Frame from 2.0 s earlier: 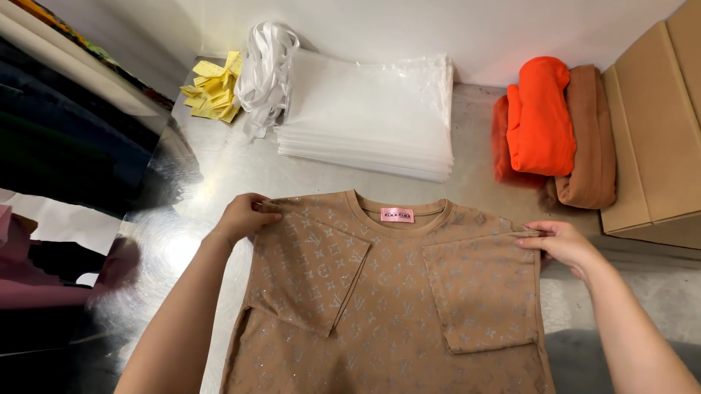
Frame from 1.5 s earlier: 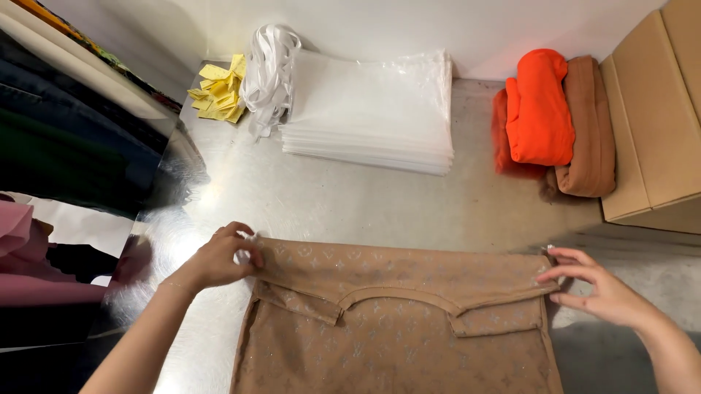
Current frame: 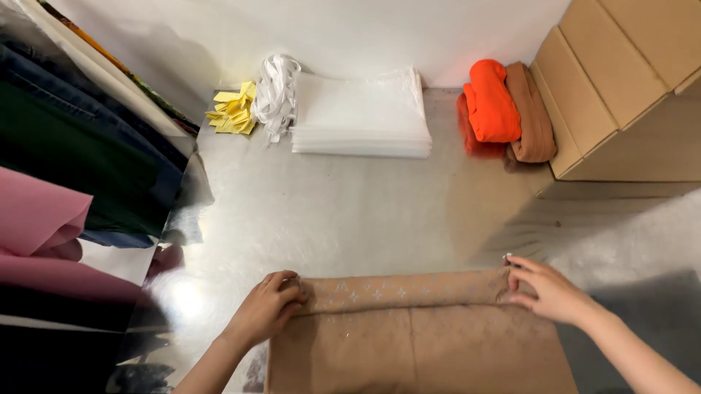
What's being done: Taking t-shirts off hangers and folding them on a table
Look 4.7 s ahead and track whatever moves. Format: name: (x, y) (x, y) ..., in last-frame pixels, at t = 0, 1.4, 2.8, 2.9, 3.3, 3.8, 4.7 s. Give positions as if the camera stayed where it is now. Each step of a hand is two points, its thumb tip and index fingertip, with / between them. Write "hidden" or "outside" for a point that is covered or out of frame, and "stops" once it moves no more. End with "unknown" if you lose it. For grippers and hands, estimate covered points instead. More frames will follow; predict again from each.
tan patterned t-shirt: (411, 323) (410, 370) (401, 359) (399, 350) (420, 376) (415, 388) (539, 355)
left hand: (295, 304)/(301, 301) (295, 363)/(297, 332) (304, 362)/(304, 327) (304, 355)/(307, 332) outside/(301, 384) outside outside/(540, 390)
right hand: (507, 299)/(515, 295) (522, 349)/(524, 332) (507, 344)/(491, 308) (502, 325)/(493, 311) (536, 369)/(520, 362) (410, 392)/(408, 355) (533, 370)/(501, 380)

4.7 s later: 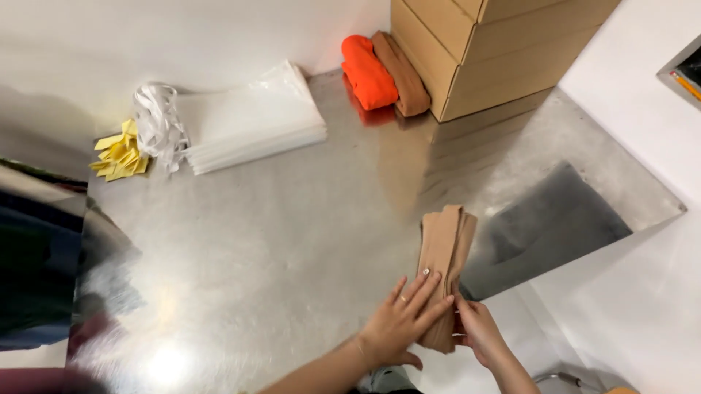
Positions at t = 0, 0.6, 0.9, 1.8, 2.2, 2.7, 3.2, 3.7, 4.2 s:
tan patterned t-shirt: (444, 268) (384, 158) (370, 128) (344, 73) (347, 84) stops
left hand: (416, 370)/(452, 296) (386, 186)/(385, 171) (376, 162)/(376, 146) (359, 127)/(367, 96) (312, 124)/(293, 104) outside unknown
right hand: (454, 285)/(437, 305) (394, 164)/(404, 156) (361, 116)/(365, 131) (388, 85)/(386, 79) (355, 67)/(349, 67) (30, 377)/(35, 379) unknown

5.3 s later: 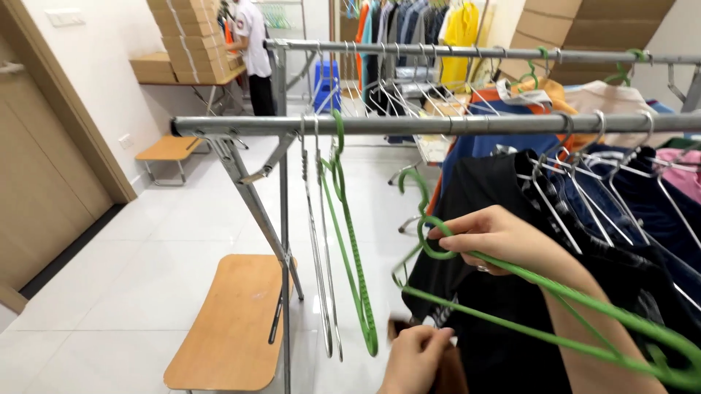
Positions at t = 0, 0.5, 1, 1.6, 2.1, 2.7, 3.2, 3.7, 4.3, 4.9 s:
plain brown t-shirt: (438, 361) (421, 386) outside outside outside outside hidden hidden outside outside
green plastic hanger: (526, 295) (394, 258) (336, 247) (336, 247) hidden hidden hidden hidden hidden hidden
left hand: (449, 330)/(442, 355) (403, 359)/(402, 378) outside outside outside outside outside outside outside outside
right hand: (441, 244)/(426, 242) (354, 186)/(349, 185) outside outside unknown

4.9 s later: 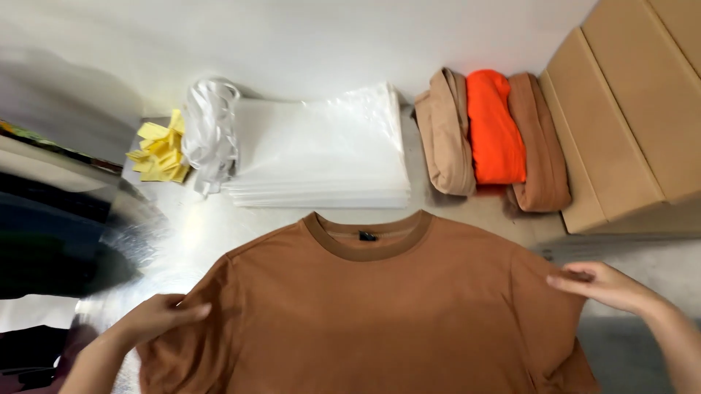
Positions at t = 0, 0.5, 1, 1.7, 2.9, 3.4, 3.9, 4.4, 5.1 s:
plain brown t-shirt: (372, 317) (374, 345) (377, 378) (401, 358) (395, 344) (390, 372) (370, 352) (373, 326) (372, 340)
left hand: (208, 312)/(198, 317) (127, 358)/(131, 356) (119, 356)/(133, 349) (256, 324)/(260, 315) (317, 346)/(297, 308) (322, 346)/(301, 307) (393, 352)/(384, 323) (415, 313)/(404, 313) outside/(445, 326)
right hand: (547, 281)/(559, 295) (566, 336)/(573, 336) unknown

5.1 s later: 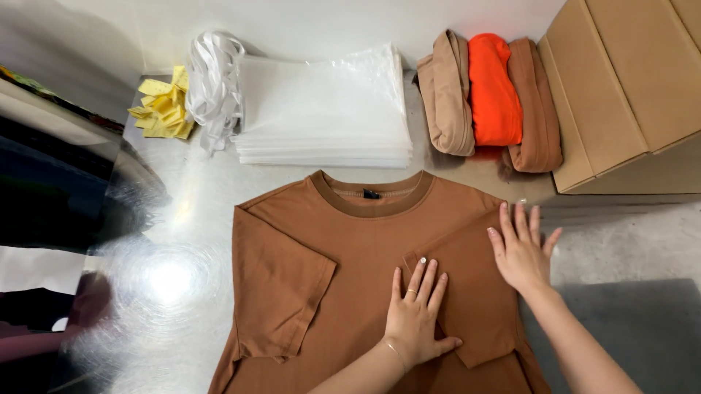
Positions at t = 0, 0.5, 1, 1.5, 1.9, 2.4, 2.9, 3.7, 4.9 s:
plain brown t-shirt: (372, 290) (375, 292) (374, 287) (377, 324) (378, 342) (376, 370) outside outside outside
left hand: (459, 338)/(444, 275) (224, 250)/(205, 242) (237, 216)/(224, 223) (228, 288)/(235, 273) (224, 295)/(242, 297) (246, 317)/(250, 291) (246, 383)/(241, 374) outside/(232, 379) outside
right hand: (485, 232)/(500, 204) (495, 237)/(520, 216) (498, 213)/(503, 201) (521, 287)/(510, 261) (527, 298)/(520, 297) (505, 313)/(489, 290) (504, 383)/(514, 376) outside/(503, 364) (510, 378)/(494, 357)

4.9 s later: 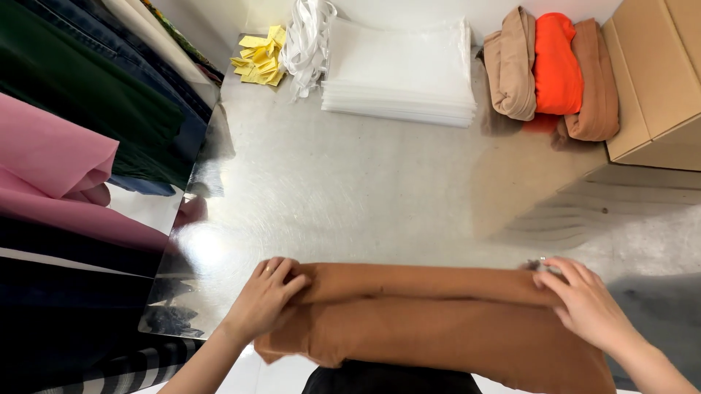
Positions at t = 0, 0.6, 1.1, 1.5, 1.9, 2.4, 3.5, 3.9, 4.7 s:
plain brown t-shirt: (427, 315) (425, 302) (425, 309) (432, 300) (436, 298) (521, 297) (625, 86) (625, 49) outside
left hand: (295, 298)/(302, 284) (301, 281)/(304, 272) (310, 306)/(310, 283) (323, 332)/(309, 313) (320, 316)/(302, 313) (573, 289)/(551, 292) (616, 110)/(587, 107) (612, 73)/(581, 71) (470, 134)/(470, 127)
right hand: (554, 307)/(541, 287) (546, 273)/(533, 255) (537, 290)/(519, 255) (536, 322)/(535, 306) (416, 310)/(421, 277) (492, 307)/(468, 300) (618, 161)/(599, 159) (662, 150)/(637, 150) (651, 74)/(614, 78)

